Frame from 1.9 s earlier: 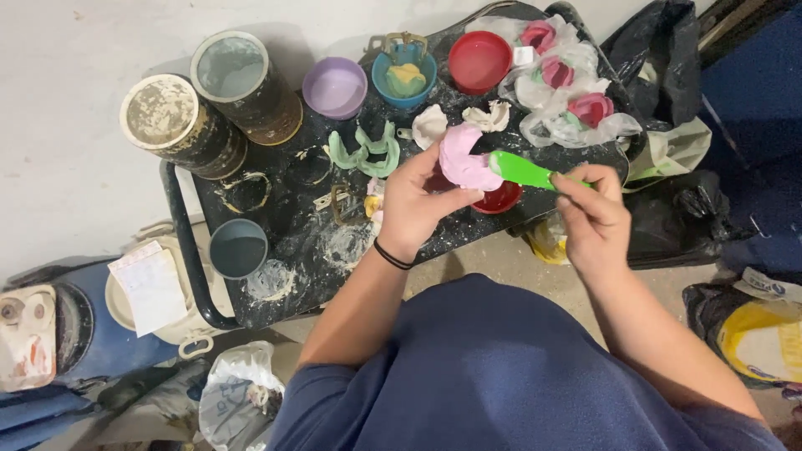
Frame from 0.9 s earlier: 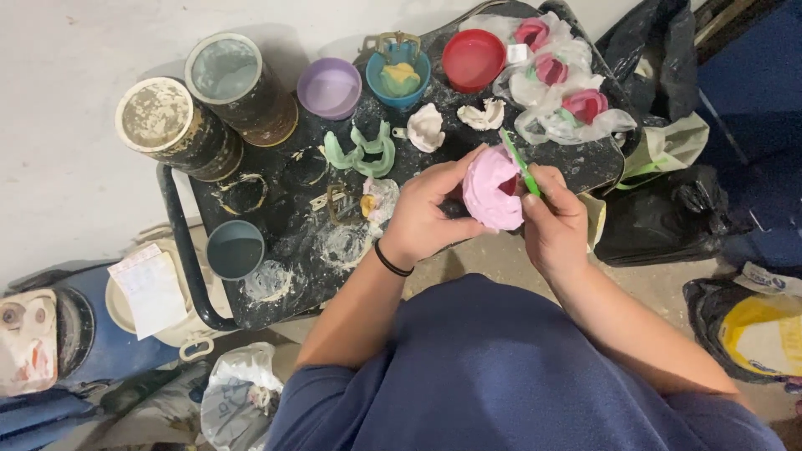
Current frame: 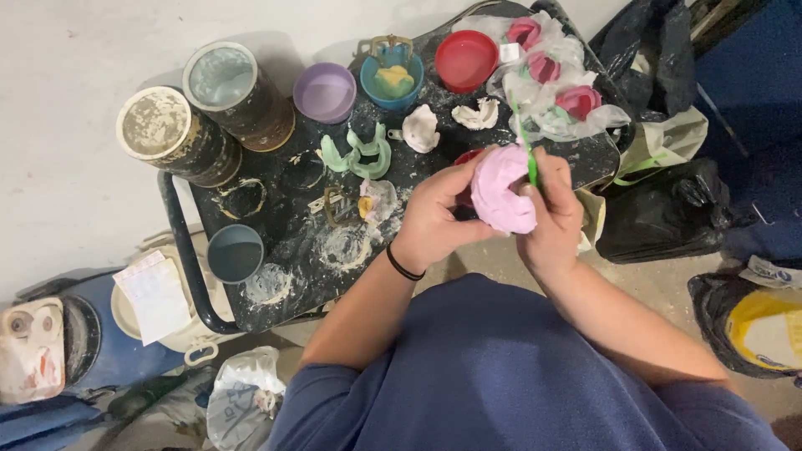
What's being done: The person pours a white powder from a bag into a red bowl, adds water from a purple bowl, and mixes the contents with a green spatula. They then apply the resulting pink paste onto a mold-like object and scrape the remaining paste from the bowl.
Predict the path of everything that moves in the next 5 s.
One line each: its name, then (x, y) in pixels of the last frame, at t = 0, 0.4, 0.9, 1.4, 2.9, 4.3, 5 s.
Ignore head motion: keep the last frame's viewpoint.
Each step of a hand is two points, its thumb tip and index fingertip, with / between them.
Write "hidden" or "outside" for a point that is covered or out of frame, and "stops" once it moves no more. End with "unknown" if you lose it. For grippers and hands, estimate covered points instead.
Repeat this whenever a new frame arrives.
green spatula: (530, 163) (511, 161) (490, 172) hidden hidden (497, 177) (497, 177)
metal impression tray with pink paste: (501, 189) (475, 176) (448, 162) (482, 195) (535, 183) (604, 178) (587, 186)
left hand: (508, 234)/(492, 153) (489, 219)/(468, 140) (465, 203)/(433, 128) (489, 238)/(475, 153) (516, 220)/(507, 150) (466, 185)/(483, 160) (468, 200)/(471, 188)
right hand: (527, 185)/(541, 150) (517, 196)/(525, 164) (518, 190)/(503, 174) (496, 263)/(536, 133) (561, 239)/(577, 121) (654, 207)/(587, 118) (635, 217)/(579, 137)

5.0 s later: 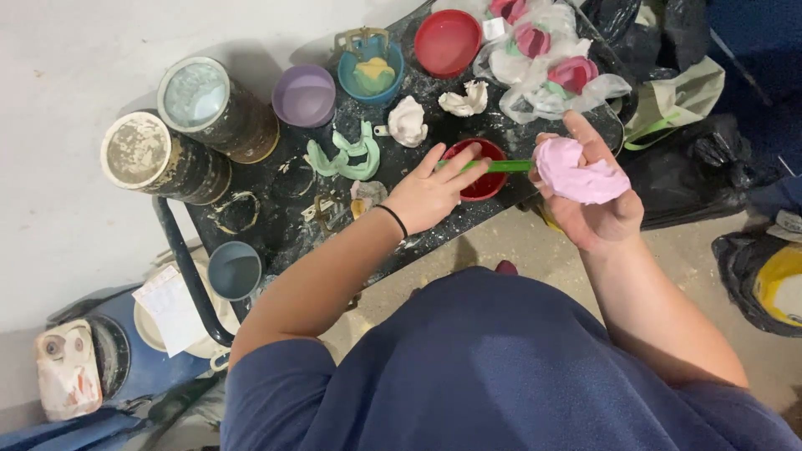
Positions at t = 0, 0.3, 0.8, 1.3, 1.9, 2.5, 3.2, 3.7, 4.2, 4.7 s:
metal impression tray with pink paste: (579, 173) (582, 177) (577, 173) (567, 170) (568, 158) (569, 154) (575, 158) (570, 150) (465, 69) (425, 120)
brass articulator with yellow dental model: (370, 65) (370, 65) (370, 65) (370, 65) (370, 65) (365, 59) (368, 27) (352, 27) (378, 108) (384, 136)
left hand: (460, 192)/(462, 179) (470, 189)/(465, 185) (460, 185)/(436, 187) (453, 187)/(458, 193) (359, 55)/(338, 30) (376, 48)/(353, 53) (378, 24)/(346, 35) (351, 3)/outside (341, 96)/(346, 97) (357, 140)/(340, 111)
right hand: (631, 205)/(568, 118) (632, 208)/(573, 120) (629, 202)/(571, 118) (613, 196)/(560, 118) (614, 181)/(559, 102) (609, 176)/(564, 102) (616, 181)/(572, 105) (599, 175)/(574, 100) (475, 131)/(465, 29) (442, 172)/(393, 69)

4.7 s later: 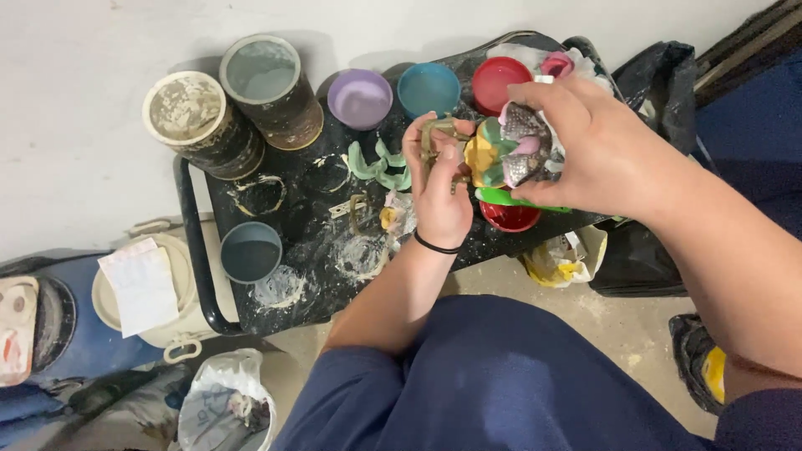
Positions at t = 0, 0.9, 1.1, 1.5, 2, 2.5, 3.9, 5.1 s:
metal impression tray with pink paste: (526, 144) (517, 148) (517, 148) (517, 150) (518, 152) (520, 153) (477, 184) (517, 224)
brass articulator with yellow dental model: (471, 152) (469, 154) (470, 154) (471, 153) (474, 155) (476, 155) (475, 154) (513, 177)
left hand: (449, 148)/(434, 119) (456, 151)/(439, 120) (457, 150)/(440, 120) (460, 151)/(444, 122) (464, 151)/(448, 122) (467, 151)/(451, 123) (434, 119)/(490, 114) (458, 126)/(532, 132)
right hand: (523, 195)/(515, 93) (520, 200)/(514, 101) (518, 199)/(511, 103) (521, 201)/(510, 102) (525, 200)/(511, 107) (529, 201)/(515, 108) (573, 242)/(636, 182) (544, 321)/(620, 241)

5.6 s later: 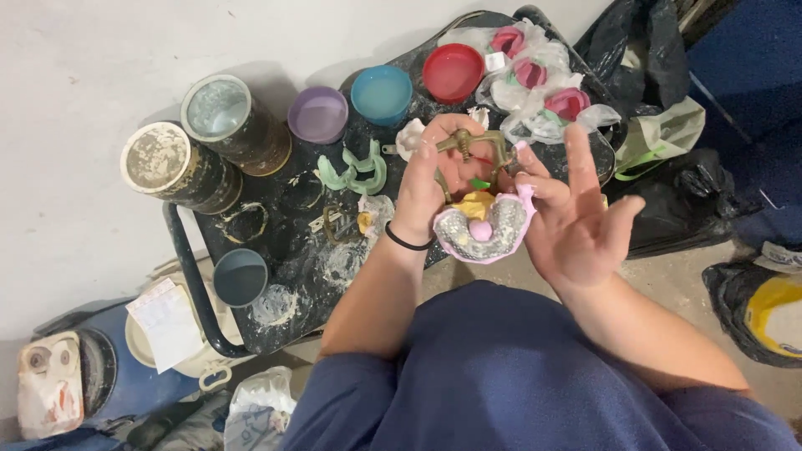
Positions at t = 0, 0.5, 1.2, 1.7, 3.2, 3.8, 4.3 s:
metal impression tray with pink paste: (484, 229) (485, 240) (484, 241) (484, 202) (489, 165) (494, 168) (492, 162)
brass articulator with yellow dental model: (474, 179) (476, 192) (476, 200) (454, 184) stops
left hand: (431, 145)/(475, 134) (455, 168)/(496, 143) (459, 206)/(498, 165) (465, 233)/(472, 144) (510, 243)/(439, 166) (512, 252)/(439, 177) (505, 242)/(426, 173)
right hand: (633, 202)/(573, 131) (622, 200)/(536, 133) (615, 199)/(552, 128) (595, 220)/(588, 151) (516, 291)/(544, 194) (559, 264)/(593, 153) (525, 290)/(560, 198)

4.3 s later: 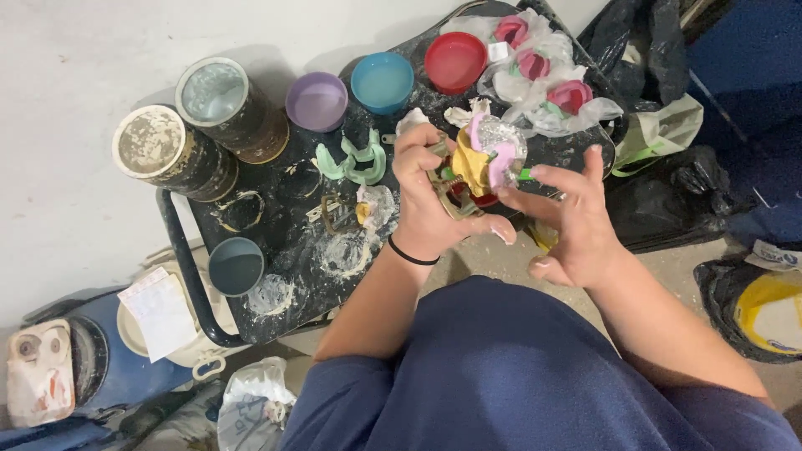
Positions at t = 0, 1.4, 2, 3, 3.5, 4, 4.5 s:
metal impression tray with pink paste: (500, 150) (511, 179) (508, 179) (497, 171) (469, 159) (413, 169) (419, 170)
brass articulator with yellow dental model: (464, 169) (465, 180) (463, 181) (454, 173) (425, 163) (373, 173) (379, 173)
left hand: (511, 233)/(432, 161) (497, 219)/(446, 151) (495, 223)/(445, 153) (492, 209)/(433, 147) (449, 195)/(395, 135) (368, 170)/(341, 150) (381, 172)/(347, 149)
right hand: (529, 282)/(570, 188) (611, 221)/(598, 117) (548, 252)/(558, 163) (553, 261)/(559, 152) (628, 143)/(634, 81) (484, 212)/(479, 175) (488, 197)/(481, 177)

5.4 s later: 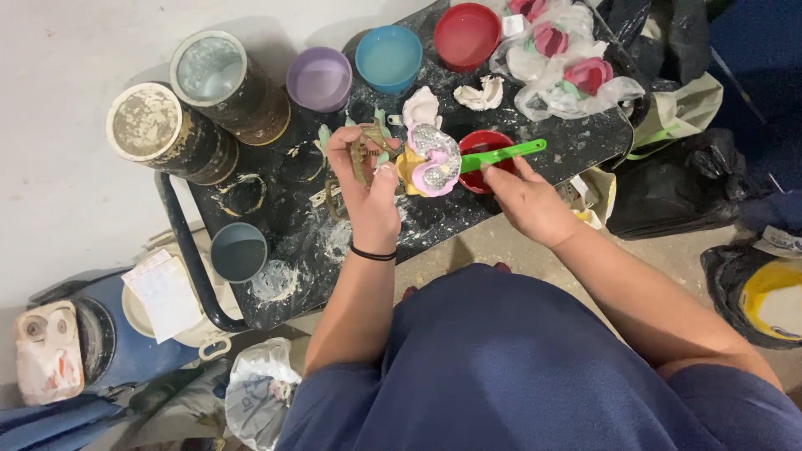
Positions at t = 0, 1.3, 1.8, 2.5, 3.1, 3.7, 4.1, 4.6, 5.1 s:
green spatula: (499, 155) (496, 158) (468, 208) (483, 183) (519, 156) (471, 191) (467, 184) (436, 208) (428, 223)
metal impression tray with pink paste: (434, 160) (419, 159) (433, 133) (431, 140) (430, 174) (436, 185) (438, 185) (435, 183) (439, 177)
brass articulator with yellow dental model: (390, 164) (385, 148) (398, 144) (398, 150) (403, 156) (397, 162) stops
left hand: (388, 160)/(356, 135) (330, 138)/(369, 130) (344, 140)/(369, 132) (341, 140)/(370, 134) (335, 135)/(377, 121) (386, 172)/(396, 122) (389, 170)/(396, 123) (399, 183)/(395, 129) (403, 181)/(390, 128)
right hand: (497, 196)/(485, 170) (519, 161)/(523, 147) (489, 220)/(481, 203) (512, 200)/(508, 182) (550, 174)/(547, 155) (528, 174)/(528, 189) (537, 171)/(545, 154) (527, 192)/(524, 171) (521, 200)/(520, 181)

